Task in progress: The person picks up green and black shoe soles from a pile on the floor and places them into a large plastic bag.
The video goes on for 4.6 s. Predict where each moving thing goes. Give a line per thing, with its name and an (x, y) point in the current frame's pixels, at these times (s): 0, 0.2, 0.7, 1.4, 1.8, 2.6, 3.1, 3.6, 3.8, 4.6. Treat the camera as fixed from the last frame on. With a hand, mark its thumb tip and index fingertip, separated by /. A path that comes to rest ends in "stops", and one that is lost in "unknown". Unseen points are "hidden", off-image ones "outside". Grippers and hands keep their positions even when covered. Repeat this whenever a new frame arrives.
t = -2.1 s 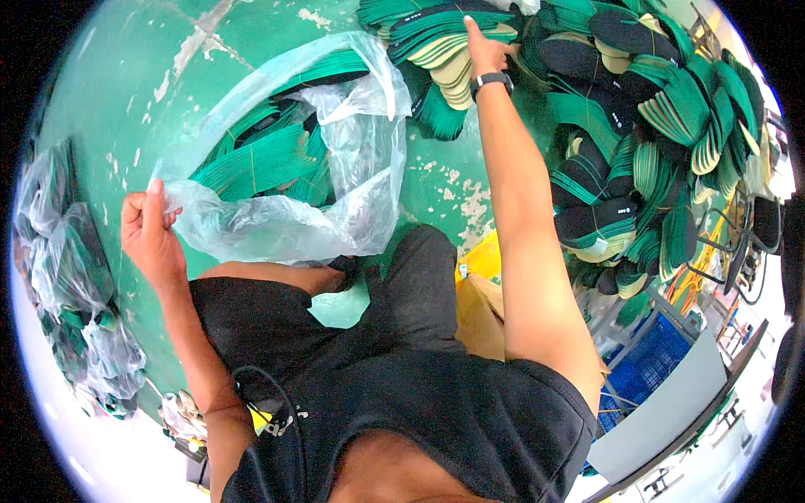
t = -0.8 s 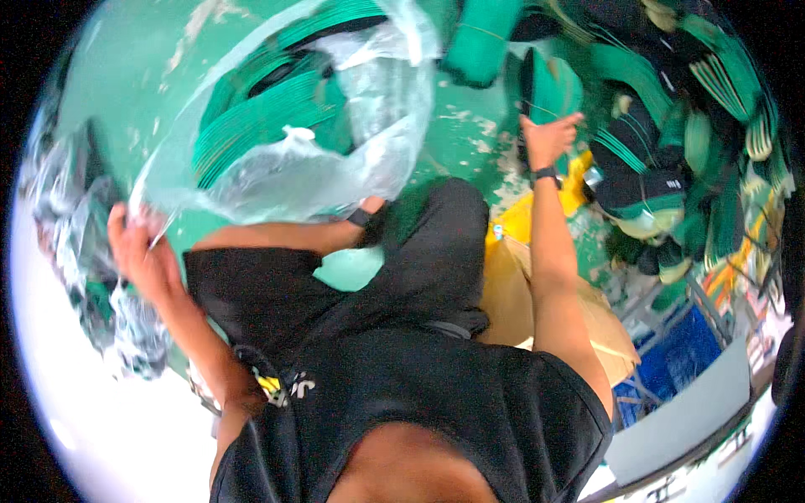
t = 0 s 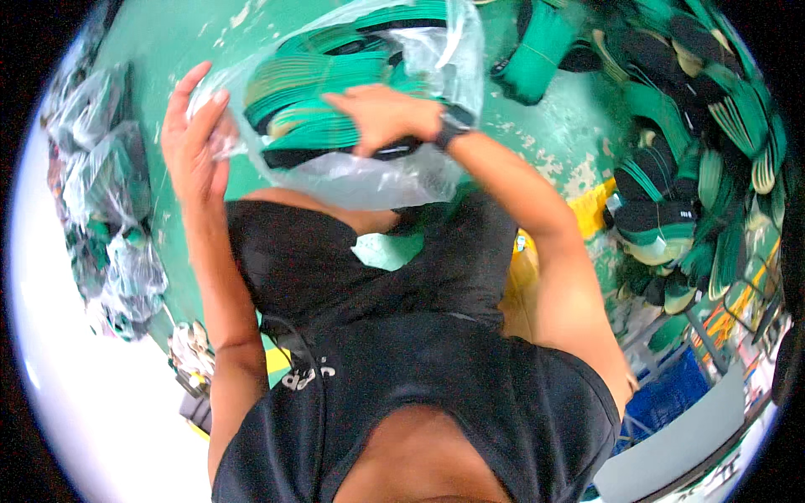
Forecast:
large clear plastic bag: (358, 111) (366, 92) (362, 92) (342, 101) (374, 75) (367, 85) (374, 74) (369, 81) (357, 88) (364, 85)
bundle of green and black soles: (333, 132) (343, 131) (349, 125) (349, 125) (349, 125) (349, 125) (349, 125) hidden hidden hidden
bundle of green and black soles: (536, 53) (536, 53) (539, 41) (533, 78) (344, 30) (335, 16) stops
bundle of green and black soles: hidden hidden hidden outside outside outside (538, 81) (378, 91) (381, 100) (396, 92)
left hand: (222, 96)/(210, 65) (213, 89)/(202, 61) (228, 72)/(217, 46) (329, 18)/outside outside outside outside outside (391, 54)/(398, 35) (409, 53)/(404, 15)
right hand: (357, 157)/(326, 99) (319, 149)/(304, 119) (518, 51)/(576, 59) (544, 75)/(546, 81) (337, 55)/(324, 63) outside (530, 78)/(562, 67) (369, 69)/(383, 65) (395, 70)/(412, 50) (467, 22)/(478, 24)

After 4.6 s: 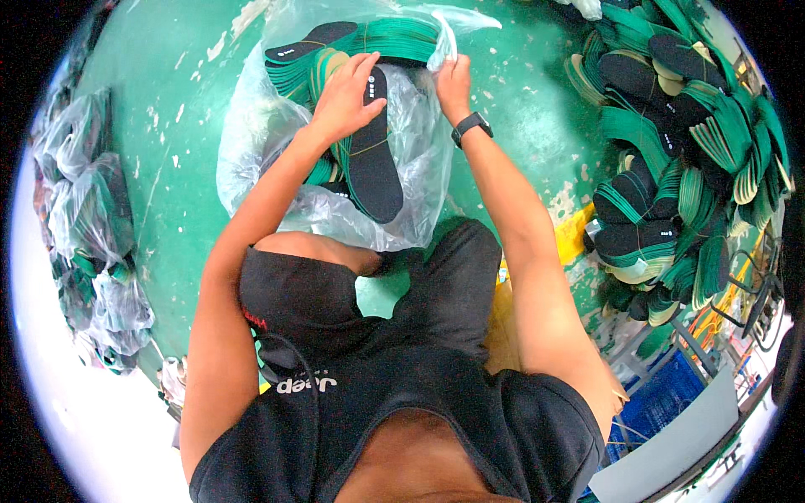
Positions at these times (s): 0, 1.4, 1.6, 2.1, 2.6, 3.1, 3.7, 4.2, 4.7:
large clear plastic bag: (337, 128) (300, 110) (214, 134) outside (657, 41) (613, 51) (546, 121) (506, 61) (519, 76)
bundle of green and black soles: (370, 146) (390, 140) hidden hidden hidden hidden hidden hidden hidden
left hand: (381, 97)/(376, 56) (162, 166)/(181, 153) (118, 215)/(133, 206) (96, 72)/(103, 69) outside (531, 104)/(470, 96) (466, 152)/(456, 157) (404, 178)/(412, 192) (391, 222)/(384, 211)
right hand: (440, 56)/(451, 56) (428, 24)/(419, 50) (233, 33)/(248, 116) unknown

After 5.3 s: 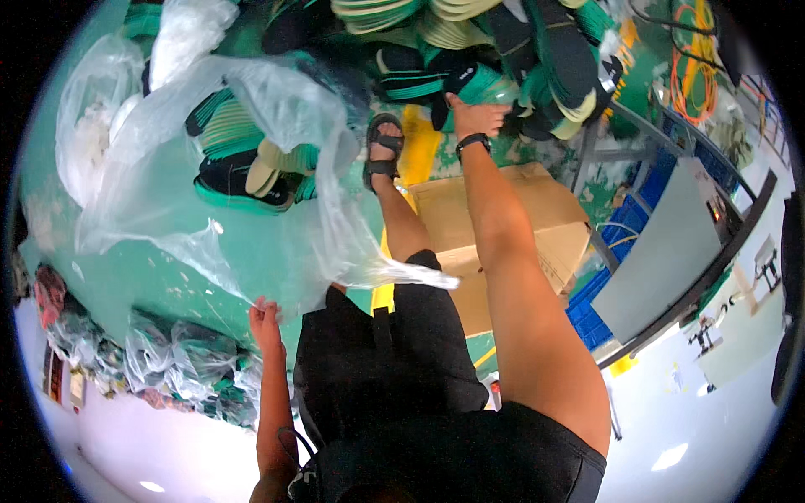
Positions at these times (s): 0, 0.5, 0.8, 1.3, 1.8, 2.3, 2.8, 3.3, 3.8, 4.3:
large clear plastic bag: (239, 176) (267, 165) (264, 157) (243, 202) (251, 171) (251, 169) (248, 172) (247, 177) (242, 181) (254, 181)
bundle of green and black soles: (475, 91) (494, 114) (249, 299) (242, 223) (208, 188) (196, 175) stops
left hand: (271, 304)/(263, 296) (260, 289)/(273, 289) (271, 284)/(269, 279) (177, 208)/(156, 217) (159, 238)/(163, 229) (165, 236)/(172, 226) (175, 243)/(183, 235) (175, 249)/(182, 242) (181, 241)/(187, 233) (175, 252)/(170, 242)
right hand: (449, 96)/(514, 110) (457, 143)/(514, 120) (260, 342)/(218, 334) (236, 257)/(237, 199) (208, 211)/(229, 157) (328, 222)/(323, 192) unknown

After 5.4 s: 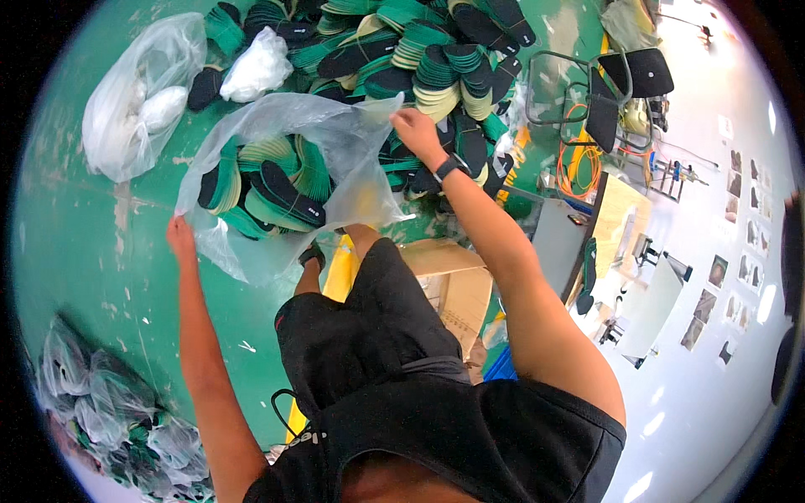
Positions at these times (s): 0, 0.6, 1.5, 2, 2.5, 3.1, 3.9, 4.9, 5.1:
large clear plastic bag: (287, 179) (278, 187) (269, 183) (272, 188) (278, 198) (263, 193) (270, 185) stops
bundle of green and black soles: (478, 23) (500, 15) (482, 38) (484, 23) (260, 181) (286, 190) stops
left hand: (176, 217)/(179, 215) (195, 218)/(192, 221) (192, 228)/(189, 234) (198, 219)/(190, 224) (200, 252)/(201, 245) (196, 252)/(199, 252) (226, 235)/(220, 242) stops
right hand: (388, 119)/(396, 114) (508, 41)/(525, 39) (483, 31)/(496, 8) (489, 44)/(503, 30) (271, 215)/(286, 177) (433, 113)/(440, 112) (473, 41)/(495, 15) (481, 40)/(492, 25) (482, 49)/(492, 17)

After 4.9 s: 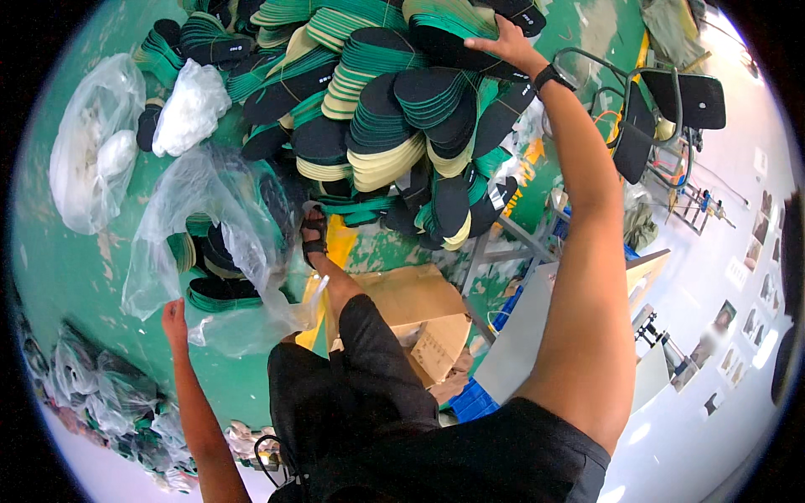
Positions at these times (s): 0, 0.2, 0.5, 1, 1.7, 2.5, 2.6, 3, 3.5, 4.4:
large clear plastic bag: (220, 249) (218, 252) (214, 249) (204, 281) (223, 275) (232, 251) (237, 248) (230, 253) (212, 284) (229, 251)
bundle of green and black soles: (450, 28) (446, 32) (469, 68) (345, 186) (236, 211) stops
bundle of green and black soles: (434, 98) (434, 98) (434, 98) (434, 98) (434, 98) (426, 91) (434, 88) (446, 106) (255, 321) (266, 282)
left hand: (180, 299)/(179, 302) (179, 299)/(180, 302) (168, 313)/(172, 314) (154, 317)/(159, 313) (151, 312)/(156, 307) (176, 303)/(174, 305) (181, 304)/(175, 303) (160, 313)/(163, 310) (163, 304)/(150, 288) (204, 279)/(196, 272)
right hand: (471, 43)/(493, 17) (469, 60)/(489, 8) (473, 91)/(487, 34) (337, 240)/(361, 136) (253, 254)/(278, 214) (465, 76)/(476, 101) (463, 72)/(475, 90) (435, 101)/(464, 95) (253, 332)/(264, 303) (256, 295)/(270, 271)

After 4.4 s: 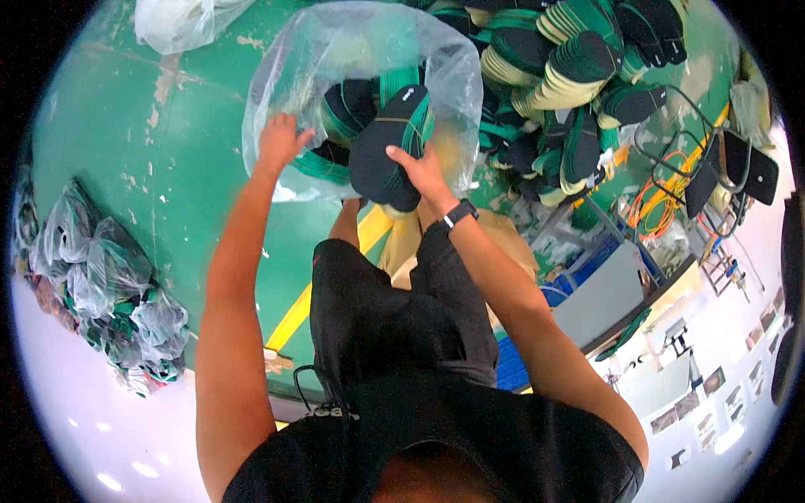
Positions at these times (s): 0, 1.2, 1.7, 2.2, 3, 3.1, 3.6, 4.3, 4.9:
large clear plastic bag: (362, 101) (382, 91) (382, 92) (364, 85) (369, 94) (355, 96) stops
bundle of green and black soles: (392, 148) (348, 54) stops
bundle of green and black soles: (633, 103) (633, 103) (624, 91) (617, 102) (613, 103) (597, 91) (615, 120) (326, 137) (326, 137)
left hand: (299, 129)/(292, 120) (269, 69)/(262, 82) (265, 80)/(259, 92) (228, 64)/(226, 71) (232, 83)/(229, 92) (224, 89)/(222, 98) (215, 56)/(215, 66) (214, 49)/(216, 58) (202, 100)/(183, 93)
right hand: (392, 151)/(407, 136) (605, 125)/(612, 135) (615, 85)/(621, 105) (609, 109)/(605, 112) (622, 78)/(614, 82) (609, 73)/(604, 78) (615, 127)/(620, 119) (481, 105)/(497, 97) (600, 43)/(582, 48)

